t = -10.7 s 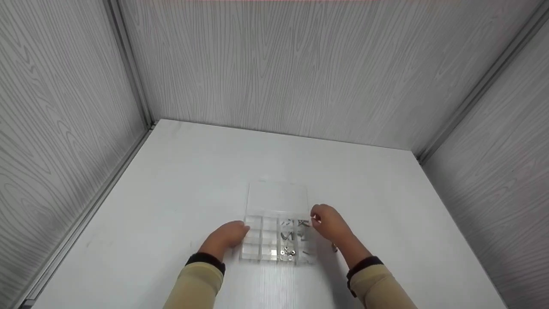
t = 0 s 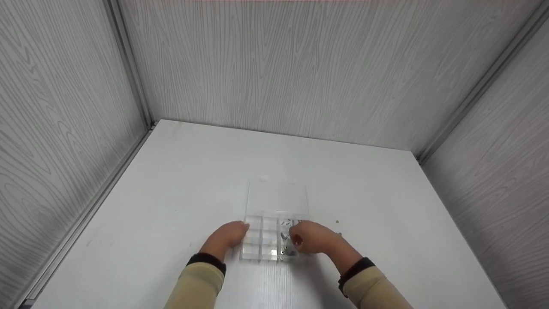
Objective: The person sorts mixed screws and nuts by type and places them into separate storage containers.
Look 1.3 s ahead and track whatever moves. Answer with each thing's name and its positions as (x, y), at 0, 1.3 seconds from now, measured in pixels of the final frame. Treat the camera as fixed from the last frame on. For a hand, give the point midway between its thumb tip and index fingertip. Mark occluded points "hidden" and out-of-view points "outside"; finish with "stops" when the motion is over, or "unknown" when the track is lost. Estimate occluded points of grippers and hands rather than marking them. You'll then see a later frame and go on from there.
right hand: (293, 240) (336, 226)

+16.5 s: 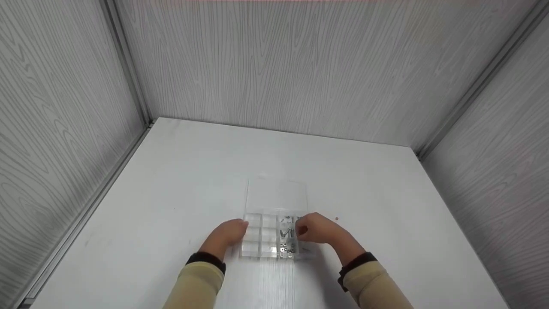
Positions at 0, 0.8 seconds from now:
small metal screw: (298, 231) (305, 222)
right hand: (297, 234) (308, 220)

